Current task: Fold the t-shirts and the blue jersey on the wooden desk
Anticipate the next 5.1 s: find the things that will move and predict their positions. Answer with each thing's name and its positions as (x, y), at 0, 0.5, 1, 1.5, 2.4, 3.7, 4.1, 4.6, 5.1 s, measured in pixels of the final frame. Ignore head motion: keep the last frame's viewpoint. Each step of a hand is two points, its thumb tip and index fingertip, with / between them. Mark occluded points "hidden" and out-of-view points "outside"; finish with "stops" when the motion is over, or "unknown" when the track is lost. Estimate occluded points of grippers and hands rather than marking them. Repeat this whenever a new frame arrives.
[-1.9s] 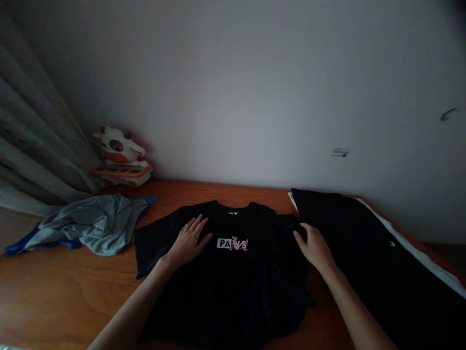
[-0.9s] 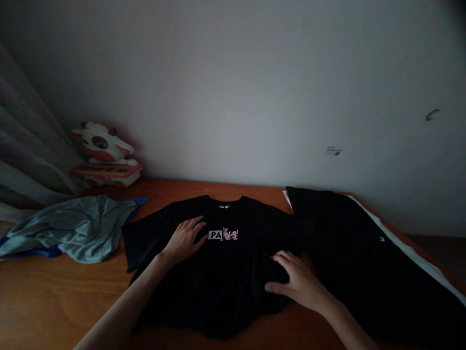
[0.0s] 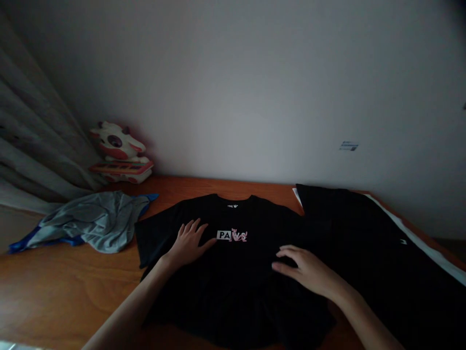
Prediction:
left hand: (213, 240)/(208, 224) (227, 230)/(225, 217) (223, 218)/(221, 211) (227, 211)/(222, 199) (186, 218)/(186, 212) (147, 222)/(148, 214) (200, 245)/(212, 230) (171, 263)/(187, 247) (192, 252)/(196, 249)
right hand: (273, 263)/(271, 254) (242, 209)/(238, 204) (240, 207)/(241, 200) (246, 211)/(252, 199) (252, 221)/(253, 219) (184, 283)/(179, 273) (217, 229)/(218, 222) (213, 234)/(214, 225) (218, 231)/(220, 221)

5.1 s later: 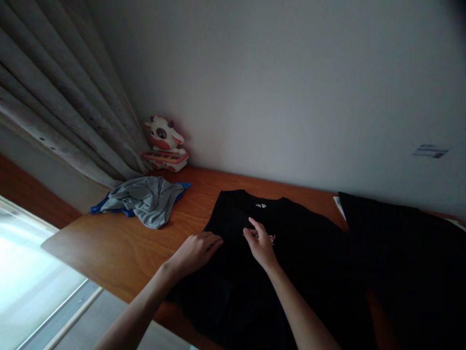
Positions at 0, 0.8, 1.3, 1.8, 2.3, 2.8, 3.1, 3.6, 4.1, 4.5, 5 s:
black t-shirt with pink cartoon print: (262, 270) (265, 269) (261, 264) stops
left hand: (220, 243)/(224, 241) (237, 214)/(231, 201) (236, 209)/(230, 198) (246, 219)/(239, 203) (248, 218)/(238, 205) (252, 220)/(251, 217) (253, 223)/(253, 222) (254, 223)/(254, 224) (253, 224)/(255, 224) (263, 224)/(263, 223) (289, 221)/(288, 221)
right hand: (246, 227)/(248, 218) (238, 239)/(236, 228) (219, 273)/(214, 262) (217, 273)/(218, 265) (223, 260)/(228, 258) (361, 239)/(397, 252) (360, 245)/(372, 249) (344, 247)/(348, 245) (357, 242)/(362, 240) (342, 241)/(349, 244) (337, 237)/(339, 239)

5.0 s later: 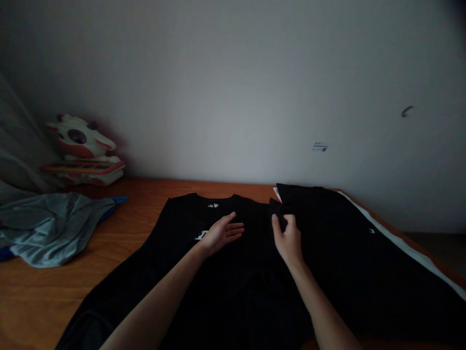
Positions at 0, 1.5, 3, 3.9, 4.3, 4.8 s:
left hand: (235, 214)/(237, 216) (229, 227)/(233, 220) (236, 236)/(230, 223) (207, 217)/(209, 215) (217, 222)/(219, 219) (221, 223)/(223, 221)
right hand: (273, 218)/(276, 220) (249, 288)/(250, 295) (244, 219)/(251, 210) (224, 227)/(222, 227) (225, 219)/(222, 220) (253, 206)/(249, 206)

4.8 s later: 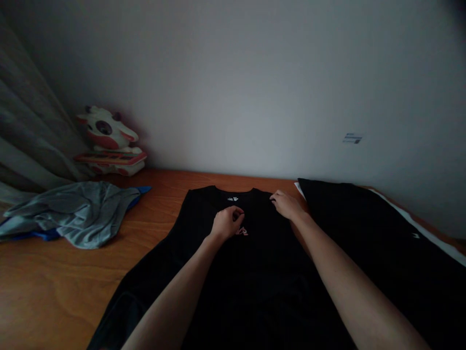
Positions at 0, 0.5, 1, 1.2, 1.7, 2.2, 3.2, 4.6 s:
black t-shirt with pink cartoon print: (233, 262) (233, 264) (232, 264) (233, 264) (233, 265) (232, 264) (244, 246) (243, 275)
left hand: (243, 216)/(244, 214) (238, 216)/(240, 212) (229, 211)/(233, 209) (220, 212)/(217, 205) (221, 212)/(214, 201) (198, 233)/(201, 219) (197, 246)/(202, 242) (130, 297)/(139, 297)
right hand: (274, 201)/(269, 200) (264, 204)/(265, 198) (247, 223)/(252, 209) (247, 223)/(252, 209) (247, 223)/(252, 209) (257, 232)/(258, 219) (299, 229)/(296, 234) (381, 314)/(361, 290)

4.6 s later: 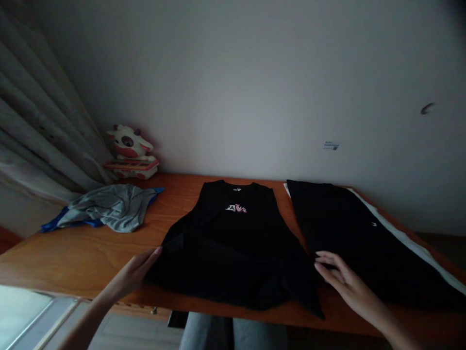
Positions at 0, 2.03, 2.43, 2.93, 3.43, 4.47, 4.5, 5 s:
black t-shirt with pink cartoon print: (234, 245) (232, 259) (239, 235) (235, 236) (237, 229) (234, 222) stops
left hand: (164, 254)/(166, 260) (132, 286)/(137, 281) (173, 197)/(176, 197) (190, 205)/(182, 203) (191, 189)/(186, 187) unknown
right hand: (320, 266)/(318, 257) (333, 307)/(328, 301) (294, 204)/(294, 201) (281, 209)/(283, 214) (280, 197)/(282, 197) (299, 245)/(300, 250) (301, 243)/(301, 248) (310, 244)/(308, 242)

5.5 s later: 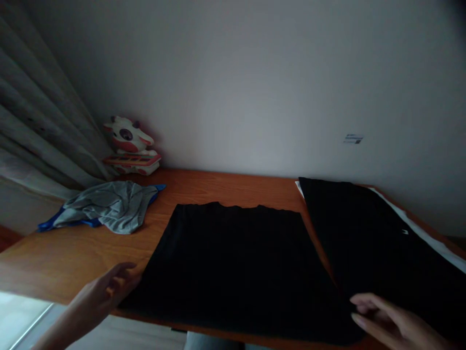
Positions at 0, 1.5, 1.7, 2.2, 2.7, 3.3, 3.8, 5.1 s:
black t-shirt with pink cartoon print: (237, 266) (236, 260) (237, 259) (238, 255) (238, 255) (298, 242) (392, 253) (319, 211)
left hand: (139, 273)/(136, 268) (219, 217)/(215, 205) (206, 214)/(203, 202) (198, 206)/(192, 200) (199, 205)/(198, 204) (247, 163)/(243, 161) (357, 197)/(358, 192) (182, 203)/(182, 203)
right hand: (352, 301)/(346, 295) (257, 221)/(261, 209) (272, 218)/(278, 208) (280, 217)/(285, 209) (282, 218)/(282, 215) (382, 250)/(370, 243) (451, 265)/outside (264, 219)/(268, 223)

